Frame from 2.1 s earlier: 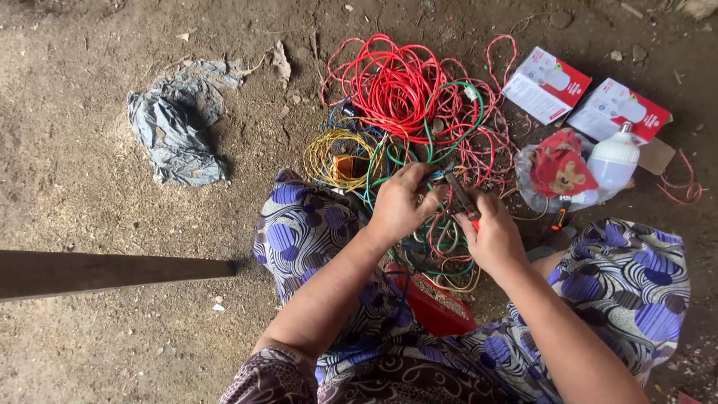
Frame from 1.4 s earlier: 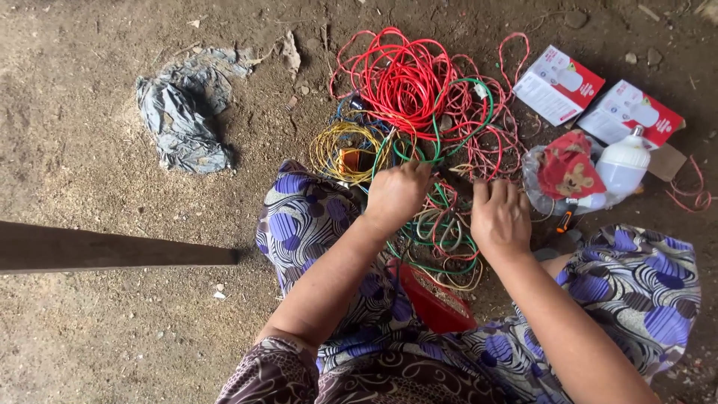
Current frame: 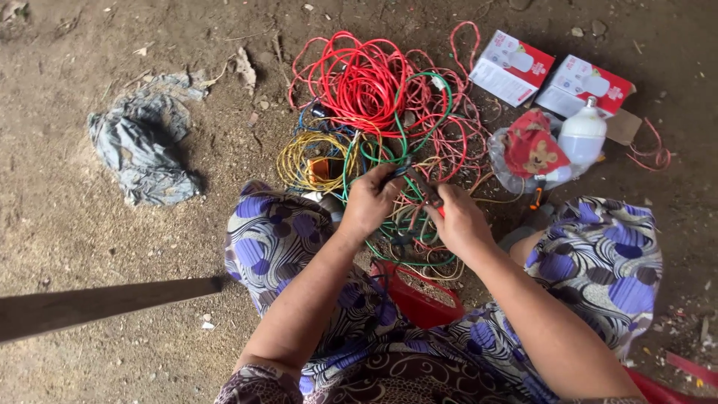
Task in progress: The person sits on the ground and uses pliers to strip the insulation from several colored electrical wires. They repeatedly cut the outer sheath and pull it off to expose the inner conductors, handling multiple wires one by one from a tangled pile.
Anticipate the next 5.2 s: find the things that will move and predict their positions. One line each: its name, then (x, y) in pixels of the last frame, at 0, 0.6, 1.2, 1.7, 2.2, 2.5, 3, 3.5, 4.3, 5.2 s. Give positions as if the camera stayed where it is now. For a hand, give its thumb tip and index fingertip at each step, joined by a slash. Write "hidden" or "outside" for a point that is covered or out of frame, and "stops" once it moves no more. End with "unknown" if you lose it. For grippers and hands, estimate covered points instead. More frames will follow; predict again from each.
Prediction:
red and black handled pliers: (429, 195) (425, 206) (423, 228) (415, 261) (414, 274) (393, 262) (423, 217) (422, 210) (429, 210) (413, 254)
dark blue cable with blue and white inner wires: (398, 172) (391, 202) (398, 219) (404, 225) (404, 215) (382, 203) (384, 189) (389, 184) (389, 182) (398, 213)
left hand: (404, 185)/(401, 172) (394, 166)/(388, 176) (409, 166)/(404, 177) (432, 200)/(437, 204) (408, 180)/(405, 176) (375, 167)/(371, 167) (372, 164)/(374, 171) (380, 169)/(377, 175) (387, 176)/(383, 194) (406, 201)/(410, 210)
right hand: (432, 207)/(435, 189) (429, 214)/(427, 210) (435, 253)/(424, 238) (407, 279)/(399, 271) (419, 279)/(413, 276) (382, 275)/(361, 256) (418, 231)/(431, 191) (420, 224)/(432, 190) (425, 221)/(433, 196) (400, 266)/(391, 272)

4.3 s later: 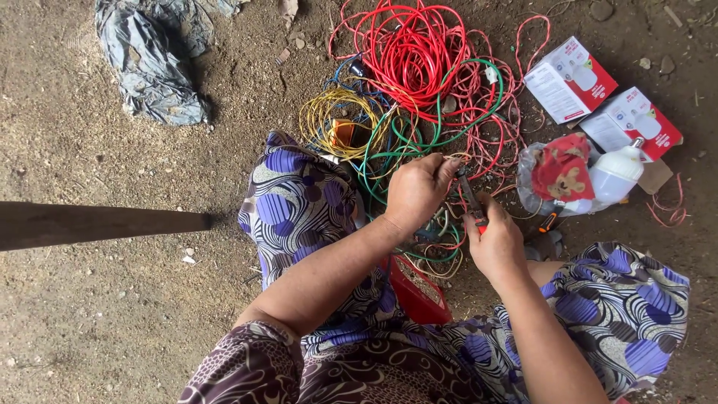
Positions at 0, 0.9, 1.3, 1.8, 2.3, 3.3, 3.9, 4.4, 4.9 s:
red and black handled pliers: (473, 209) (464, 255) (462, 288) (496, 209) (490, 205) (484, 195) (495, 207) (490, 208) (489, 205)
dark blue cable with blue and white inner wires: (455, 169) (448, 204) (454, 220) (446, 180) (474, 172) (469, 169) (475, 169) (476, 176) (478, 176)
left hand: (458, 163)/(442, 180) (463, 195)/(460, 205) (473, 224)/(472, 234) (450, 152)/(449, 172) (472, 171)/(478, 182) (468, 169)/(470, 180) (479, 166)/(473, 183) (481, 182)/(474, 194) (480, 182)/(475, 196)
right hand: (465, 220)/(483, 196) (447, 265)/(433, 267) (468, 298)/(425, 300) (475, 220)/(497, 194) (467, 212)/(480, 191) (471, 195)/(488, 174) (484, 208)/(473, 196) (460, 204)/(463, 200) (469, 201)/(478, 187)

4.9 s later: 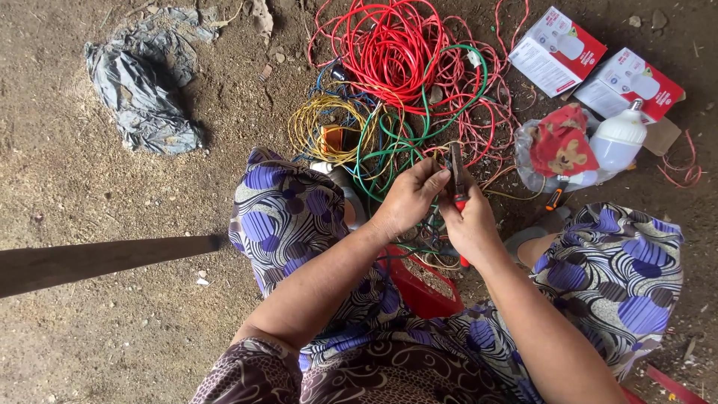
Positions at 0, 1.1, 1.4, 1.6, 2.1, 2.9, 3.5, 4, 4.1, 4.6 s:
red and black handled pliers: (459, 195) (484, 212) (544, 241) (510, 269) (500, 253) (462, 245) (469, 260) (487, 240) (486, 243) (466, 249)
dark blue cable with blue and white inner wires: (442, 168) (439, 185) (423, 204) (423, 221) (438, 209) (454, 204) (408, 185) (424, 191) (420, 190) (438, 205)
left hand: (445, 174)/(443, 188) (440, 179)/(435, 191) (430, 178)/(429, 189) (439, 179)/(443, 194) (441, 188)/(443, 203) (452, 198)/(445, 217) (418, 160)/(424, 179) (429, 182)/(429, 188) (444, 203)/(436, 193) (453, 228)/(445, 206)
right hand: (438, 194)/(446, 179) (469, 221)/(472, 208) (522, 230)/(528, 230) (472, 264)/(482, 252) (475, 244)/(477, 233) (440, 249)/(445, 247) (447, 269)/(451, 235) (476, 247)/(480, 228) (468, 253)/(477, 219) (450, 263)/(454, 253)

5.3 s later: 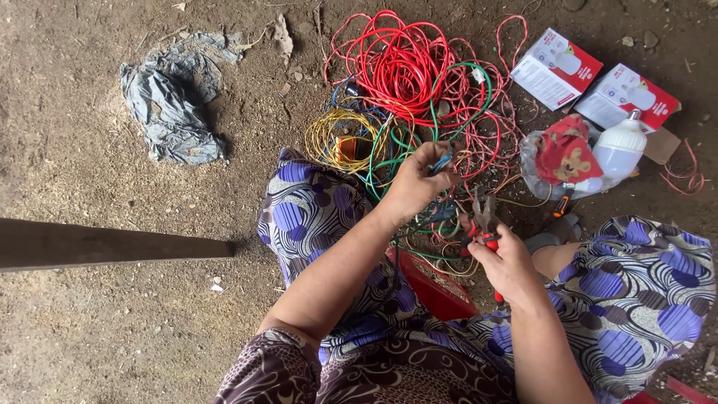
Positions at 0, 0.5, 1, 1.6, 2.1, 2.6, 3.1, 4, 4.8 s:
red and black handled pliers: (484, 233) (513, 201) (496, 180) (503, 184) (499, 171) (495, 173) (499, 178) (511, 185) (485, 193)
dark blue cable with blue and white inner wires: (440, 165) (457, 174) (463, 169) (467, 173) (462, 158) stops
left hand: (459, 177)/(448, 166) (466, 178)/(466, 177) (456, 161)/(465, 167) (472, 171)/(473, 182) (462, 165)/(467, 169) (463, 166)/(463, 177) (463, 168)/(470, 163) (449, 161)/(457, 162) (455, 165)/(454, 172)
right hand: (474, 248)/(473, 229) (519, 221)/(536, 177) (493, 196)/(505, 165) (493, 197)/(500, 166) (506, 169)/(525, 126) (509, 168)/(520, 127) (513, 165)/(517, 130) (493, 197)/(502, 179) (493, 199)/(497, 160)

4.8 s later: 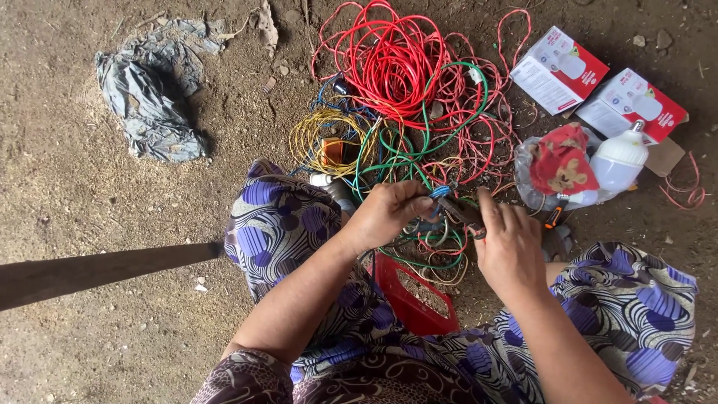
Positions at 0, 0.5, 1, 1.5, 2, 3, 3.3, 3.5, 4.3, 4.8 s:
red and black handled pliers: (469, 221) (477, 221) (483, 221) (485, 218) (500, 221) (500, 233) (484, 233) (466, 229) (499, 218) (491, 225)
dark blue cable with blue and white inner wires: (439, 194) (431, 205) (431, 199) (435, 188) (456, 185) (473, 198) (457, 193) (431, 198) (445, 185) (467, 210)
left hand: (430, 203)/(431, 209) (432, 190)/(440, 201) (428, 194)/(437, 190) (444, 194)/(435, 192) (424, 184)/(420, 172) (462, 194)/(457, 201) (451, 187)/(441, 186) (435, 173)/(430, 177) (395, 131)/(379, 114) (473, 178)/(472, 183)
right hand: (478, 227)/(483, 188) (497, 201)/(498, 163) (475, 218)/(483, 184) (462, 225)/(470, 208) (478, 221)/(479, 200) (481, 237)/(477, 211) (468, 243)/(462, 218) (453, 244)/(443, 219) (470, 215)/(474, 195) (469, 222)/(472, 200)

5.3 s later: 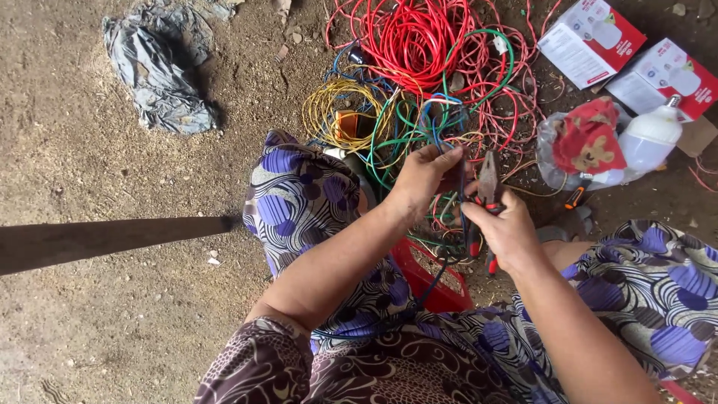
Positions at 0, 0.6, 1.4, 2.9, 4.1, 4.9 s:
red and black handled pliers: (486, 206) (449, 221) (481, 177) hidden hidden (508, 173)
dark blue cable with blue and white inner wires: (460, 180) (438, 141) (457, 141) (468, 181) (475, 175) (465, 157)
left hand: (463, 148)/(459, 156) (424, 126)/(442, 137) (441, 140)/(454, 152) (453, 189)/(461, 185) (457, 170)/(463, 154) (450, 150)/(449, 168)
right hand: (455, 214)/(460, 196) (442, 232)/(435, 217) (472, 188)/(491, 157) unknown

